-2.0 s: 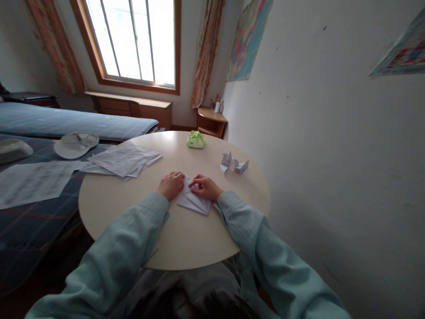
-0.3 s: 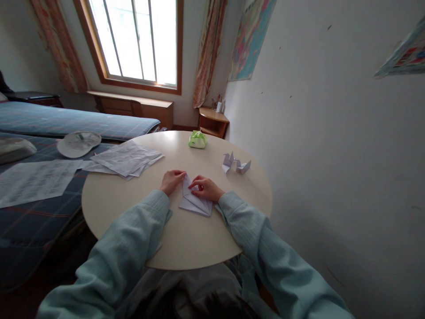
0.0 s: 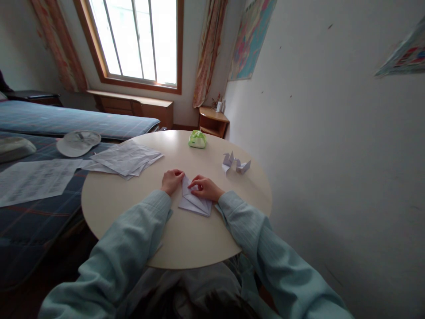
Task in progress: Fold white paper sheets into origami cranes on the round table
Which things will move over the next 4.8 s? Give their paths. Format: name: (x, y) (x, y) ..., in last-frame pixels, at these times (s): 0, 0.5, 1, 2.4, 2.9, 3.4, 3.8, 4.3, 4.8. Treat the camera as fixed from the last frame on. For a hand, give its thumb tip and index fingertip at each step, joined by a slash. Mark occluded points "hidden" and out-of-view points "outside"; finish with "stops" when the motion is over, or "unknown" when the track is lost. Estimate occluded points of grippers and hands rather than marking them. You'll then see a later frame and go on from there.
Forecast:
partly folded white origami paper: (194, 198) (194, 198) (194, 198) (196, 194) (196, 192) (193, 190) (195, 189) stops
left hand: (183, 173)/(184, 174) (181, 177)/(186, 177) (181, 176)/(180, 179) (191, 183)/(189, 174) (191, 185)/(190, 175) (189, 181)/(190, 182) (193, 186)/(194, 179) (194, 192)/(194, 178) (193, 196)/(194, 178)
right hand: (192, 193)/(189, 189) (192, 193)/(189, 189) (192, 193)/(189, 190) (195, 187)/(192, 184) (196, 185)/(194, 182) (197, 184)/(195, 182) (199, 182)/(197, 180) stops

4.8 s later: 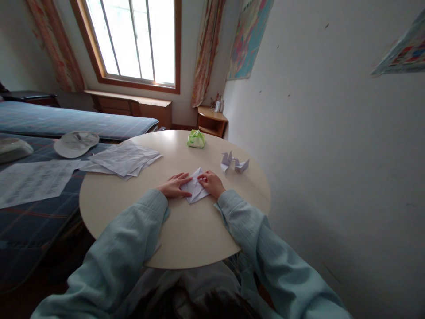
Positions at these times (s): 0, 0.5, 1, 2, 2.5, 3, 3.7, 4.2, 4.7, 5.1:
left hand: (192, 196)/(193, 178) (190, 203)/(192, 178) (190, 180)/(190, 175) (190, 185)/(189, 174) (186, 182)/(182, 162) (190, 186)/(190, 180) (191, 187)/(193, 180) (187, 185)/(194, 183) (186, 181)/(192, 182) (183, 183)/(192, 182)
right hand: (199, 181)/(197, 179) (200, 181)/(197, 179) (200, 181)/(197, 179) (200, 180)/(197, 168) (201, 180)/(201, 172) (200, 181)/(197, 178) (198, 181)/(195, 181) (197, 180)/(195, 180) (198, 181)/(195, 180) (201, 180)/(200, 176)

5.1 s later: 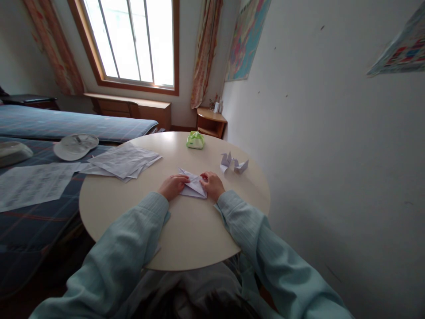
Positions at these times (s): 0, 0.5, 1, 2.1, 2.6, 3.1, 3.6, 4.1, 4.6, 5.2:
partly folded white origami paper: (193, 185) (193, 185) (193, 184) (187, 167) (192, 168) (196, 172) (198, 186) (196, 188) (197, 186) (191, 183)
left hand: (183, 184)/(191, 183) (182, 184)/(192, 182) (188, 185)/(193, 180) (182, 167)/(185, 167) (187, 171)/(190, 172) (184, 168)/(188, 168) (191, 188)/(198, 179) (198, 201)/(197, 180) (197, 189)/(198, 182) (185, 176)/(185, 166)
right hand: (201, 181)/(200, 177) (200, 183)/(202, 176) (202, 181)/(200, 176) (204, 170)/(205, 169) (203, 170)/(209, 164) (207, 171)/(213, 163) (203, 179)/(204, 171) (202, 181)/(198, 179) (200, 178)/(198, 179) (195, 180)/(197, 181)

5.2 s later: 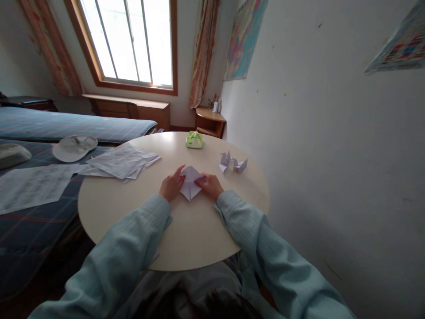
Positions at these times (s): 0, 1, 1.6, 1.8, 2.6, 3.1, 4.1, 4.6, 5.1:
left hand: (184, 176)/(184, 166) (193, 190)/(200, 185) (193, 191)/(197, 180) (193, 191)/(196, 173) (194, 191)/(195, 171) (197, 195)/(194, 173) (195, 188)/(195, 186) (194, 188)/(193, 189) (192, 187)/(195, 183)
right hand: (194, 180)/(196, 181) (201, 181)/(200, 181) (204, 177)/(204, 177) (200, 176)/(205, 176) (199, 177)/(204, 180) (195, 175)/(205, 179) (198, 175)/(206, 178) (195, 176)/(204, 179) (193, 182)/(200, 180)

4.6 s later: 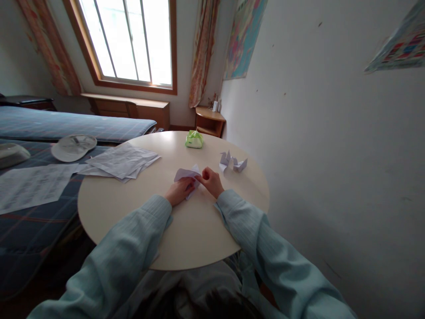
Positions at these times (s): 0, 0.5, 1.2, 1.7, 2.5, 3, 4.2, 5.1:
right hand: (195, 176)/(204, 179) (193, 182)/(200, 180) (194, 184)/(199, 179) (194, 185)/(193, 172) (192, 190)/(190, 176) (190, 191)/(190, 176) (191, 189)/(190, 178) (193, 184)/(192, 177)

